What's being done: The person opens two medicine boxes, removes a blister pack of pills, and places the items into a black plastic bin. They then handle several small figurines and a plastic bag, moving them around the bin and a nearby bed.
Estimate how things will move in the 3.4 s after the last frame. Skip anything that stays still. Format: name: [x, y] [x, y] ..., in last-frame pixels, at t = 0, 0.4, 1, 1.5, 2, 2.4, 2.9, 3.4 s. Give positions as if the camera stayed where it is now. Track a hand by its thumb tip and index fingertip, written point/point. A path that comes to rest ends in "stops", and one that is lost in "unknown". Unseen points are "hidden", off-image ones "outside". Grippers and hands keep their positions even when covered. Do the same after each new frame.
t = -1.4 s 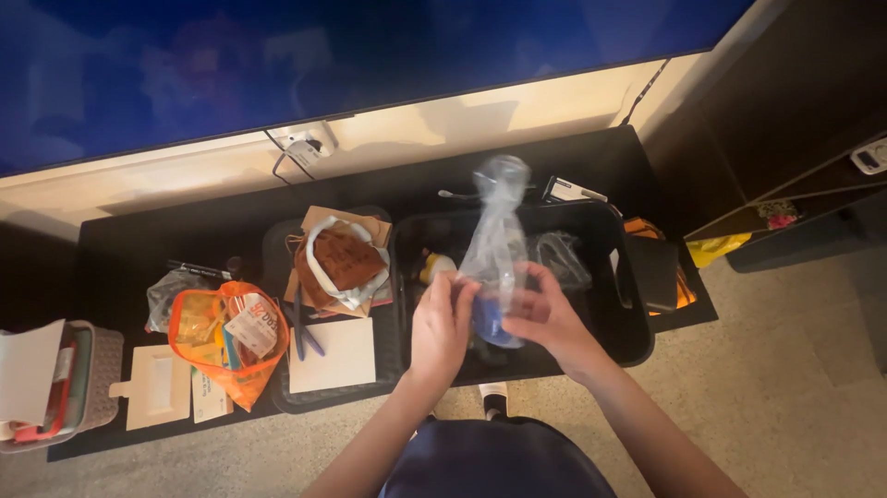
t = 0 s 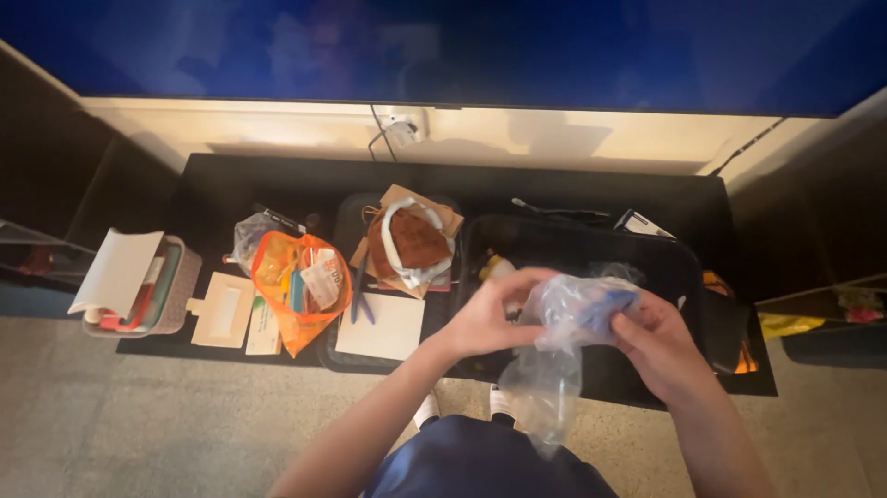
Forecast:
clear plastic bag with blue item: [575, 321] [581, 298] [547, 296] [552, 301] [561, 306] [576, 287] [554, 287] [539, 277]
left hand: [557, 336]/[563, 278] [549, 316]/[558, 315] [536, 268]/[552, 282] [550, 305]/[556, 277] [562, 311]/[551, 270] [575, 291]/[569, 250] [394, 257]/[372, 243] [403, 257]/[371, 242]
right hand: [609, 313]/[601, 300] [603, 308]/[596, 281] [565, 295]/[548, 293] [569, 311]/[570, 276] [567, 344]/[574, 307] [573, 310]/[584, 292] [548, 320]/[561, 284] [536, 288]/[528, 254]

